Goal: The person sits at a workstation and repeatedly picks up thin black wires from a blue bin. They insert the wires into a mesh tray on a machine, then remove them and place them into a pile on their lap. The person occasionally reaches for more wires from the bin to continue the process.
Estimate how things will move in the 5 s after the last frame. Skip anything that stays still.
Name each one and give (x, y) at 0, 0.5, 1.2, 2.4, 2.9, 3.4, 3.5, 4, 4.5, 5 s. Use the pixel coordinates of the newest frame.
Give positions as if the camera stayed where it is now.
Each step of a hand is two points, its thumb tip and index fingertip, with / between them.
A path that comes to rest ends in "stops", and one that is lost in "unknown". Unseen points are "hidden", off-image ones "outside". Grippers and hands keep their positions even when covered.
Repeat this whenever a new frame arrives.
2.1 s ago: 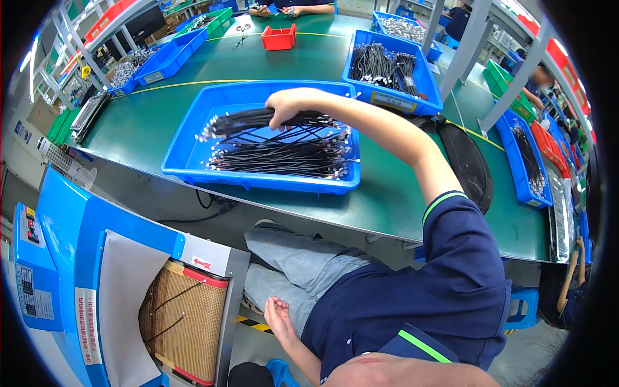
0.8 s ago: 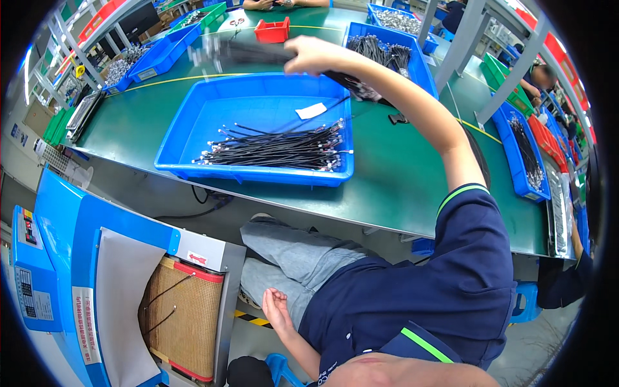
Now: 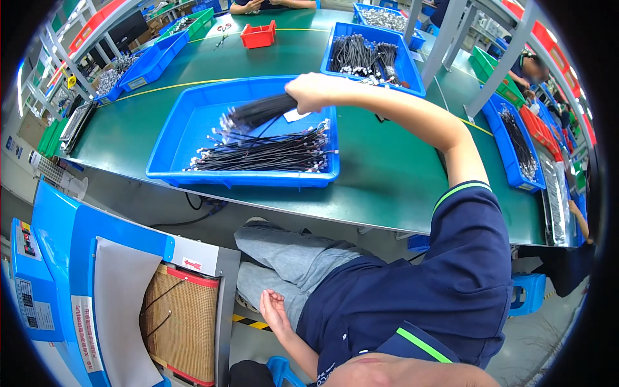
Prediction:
bundle of black wires: (290, 101) (229, 46) (213, 285) (299, 283) stops
thin black wire: hidden hidden hidden hidden hidden hidden (276, 278) (273, 269) (281, 258) (277, 263)
left hand: (262, 292)/(271, 293) (245, 272)/(255, 270) (272, 274)/(278, 257) (276, 298)/(275, 297) (272, 298)/(270, 295) (271, 298)/(266, 294) (270, 299)/(264, 295) (264, 300)/(258, 295) (262, 299)/(259, 296) (261, 301)/(254, 300)
right hand: (306, 111)/(304, 105) (196, 55)/(206, 50) (228, 294)/(212, 283) (292, 277)/(291, 274) (288, 276)/(288, 271) (287, 267)/(283, 266) (284, 265)/(281, 265) (281, 259)/(278, 258) (269, 283)/(262, 281) (266, 290)/(261, 286)

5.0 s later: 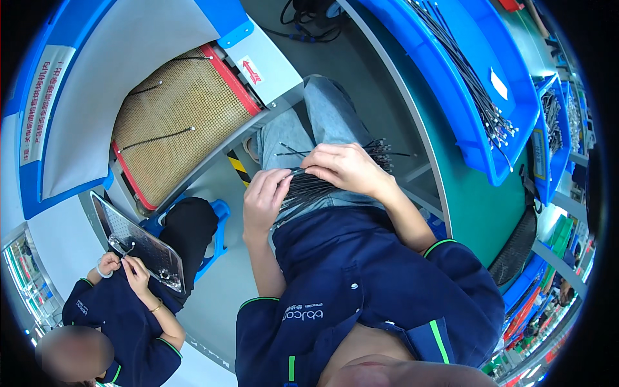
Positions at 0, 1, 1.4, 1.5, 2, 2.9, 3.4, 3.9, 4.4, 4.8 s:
thin black wire: (348, 161) (349, 155) (348, 159) (345, 160) (343, 163) (275, 179) (279, 159) (285, 156) (283, 162) (282, 166)
left hand: (290, 178)/(286, 171) (293, 179)/(287, 174) (293, 180)/(287, 177) (293, 181)/(286, 178) (292, 182)/(291, 179) (269, 184)/(264, 182) (221, 199)/(216, 196) (215, 201)/(212, 200) (211, 205)/(208, 204) (210, 207)/(205, 205)
right hand: (310, 174)/(308, 165) (316, 172)/(309, 166) (314, 179)/(309, 171) (313, 180)/(308, 172) (315, 179)/(312, 172) (325, 158)/(321, 151) (346, 141)/(342, 133) (349, 137)/(347, 129) (350, 146)/(351, 141) (351, 153)/(352, 147)

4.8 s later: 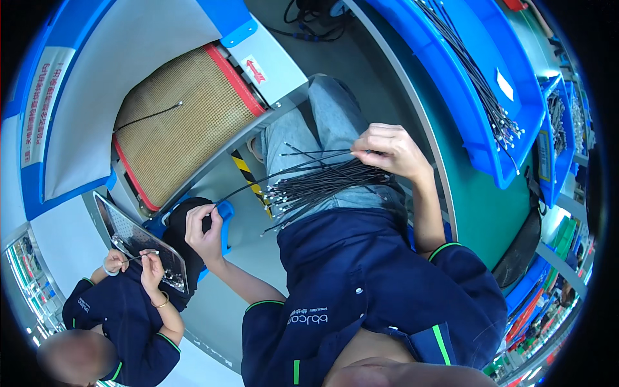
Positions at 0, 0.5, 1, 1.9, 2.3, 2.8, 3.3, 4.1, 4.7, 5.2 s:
thin black wire: (286, 169) (222, 136) (193, 113) (180, 90) stops
thin black wire: hidden hidden hidden hidden hidden hidden hidden (323, 153) (323, 154) (355, 154)
left hand: (213, 209)/(209, 208) (172, 151)/(168, 148) (158, 127)/(156, 124) (318, 318)/(322, 312) (234, 255)/(241, 256) (201, 217)/(209, 224) (315, 363)/(312, 360) (318, 367)/(315, 361) (263, 171)/(262, 157) (295, 176)/(287, 172)
right hand: (356, 154)/(357, 149) (302, 134)/(301, 129) (258, 114)/(259, 109) (339, 156)/(339, 153) (340, 168)/(343, 163) (342, 174)/(343, 165) (342, 172)/(342, 165) (350, 164)/(352, 157) (357, 161)/(358, 152) (312, 174)/(307, 164)

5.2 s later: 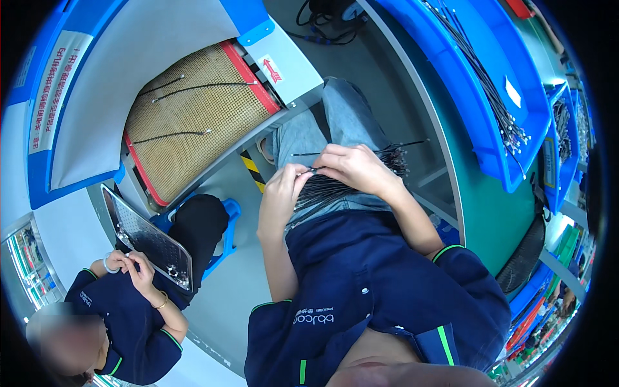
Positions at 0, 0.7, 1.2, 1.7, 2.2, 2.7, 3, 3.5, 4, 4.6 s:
thin black wire: (368, 155) (365, 154) (363, 155) (361, 153) (362, 153) (360, 158) (358, 159) (360, 158) (325, 149) (304, 156)
left hand: (308, 175)/(300, 170) (305, 179)/(301, 174) (299, 178)/(294, 174) (297, 175)/(293, 170) (299, 175)/(298, 171) (298, 175)/(298, 170) (298, 177)/(298, 170) (298, 176)/(298, 171) (274, 170)/(264, 159) (300, 157)/(302, 150)
right hand: (325, 174)/(320, 163) (342, 165)/(335, 158) (341, 164)/(334, 158) (344, 160)/(332, 156) (344, 160)/(333, 156) (339, 162)/(332, 157) (340, 164)/(332, 161) (339, 162)/(332, 158) (351, 149)/(351, 141) (335, 159)/(335, 151)

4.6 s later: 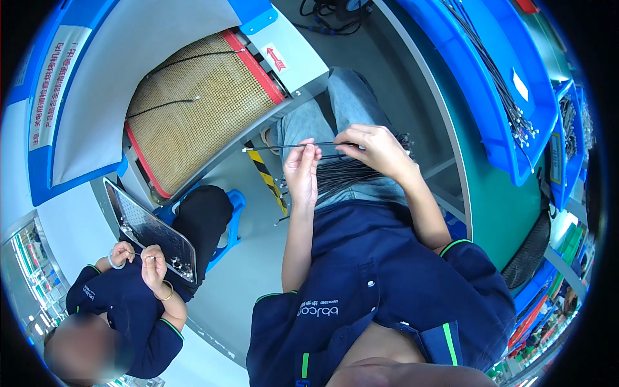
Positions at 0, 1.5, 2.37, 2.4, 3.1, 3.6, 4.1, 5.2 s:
thin black wire: (309, 145) (306, 144) (313, 141) (312, 141) (273, 131) (210, 84) (206, 78) (223, 67)
left hand: (306, 147)/(308, 140) (279, 151)/(281, 145) (288, 144)/(291, 138) (288, 143)/(291, 138) (289, 139)/(288, 129) (316, 158)/(313, 146) (316, 158)/(316, 149) (297, 163)/(298, 155)
right hand: (342, 148)/(342, 140) (375, 141)/(374, 137) (382, 130)/(382, 125) (377, 132)/(378, 127) (331, 136)/(335, 130) (261, 93)/(266, 88) (249, 85)/(255, 79) (357, 152)/(352, 147)

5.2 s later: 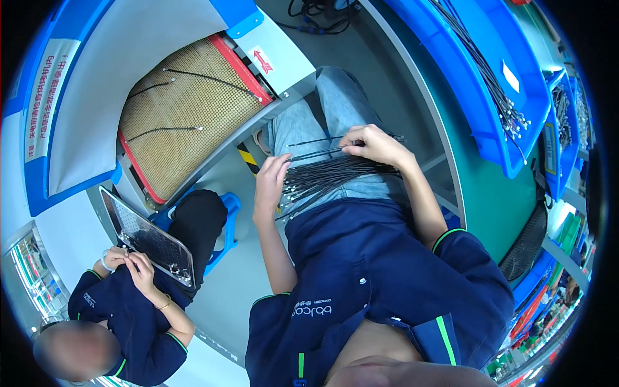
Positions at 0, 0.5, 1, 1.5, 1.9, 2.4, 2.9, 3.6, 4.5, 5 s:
thin black wire: (339, 150) (355, 144) (355, 147) (354, 146) (353, 147) (337, 144) (322, 140) (316, 139) (323, 140) (322, 140)
left hand: (288, 164)/(289, 155) (304, 171)/(296, 160) (302, 170)/(299, 163) (301, 171)/(300, 167) (299, 169)/(297, 165) (287, 168)/(284, 164) (277, 164)/(268, 155) (273, 164)/(257, 151) (275, 166)/(271, 161) (275, 164)/(268, 156)
right hand: (347, 150)/(342, 146) (315, 171)/(312, 161) (315, 170)/(313, 161) (319, 168)/(319, 159) (323, 163)/(321, 155) (337, 150)/(331, 143) (346, 139)/(344, 133) stops

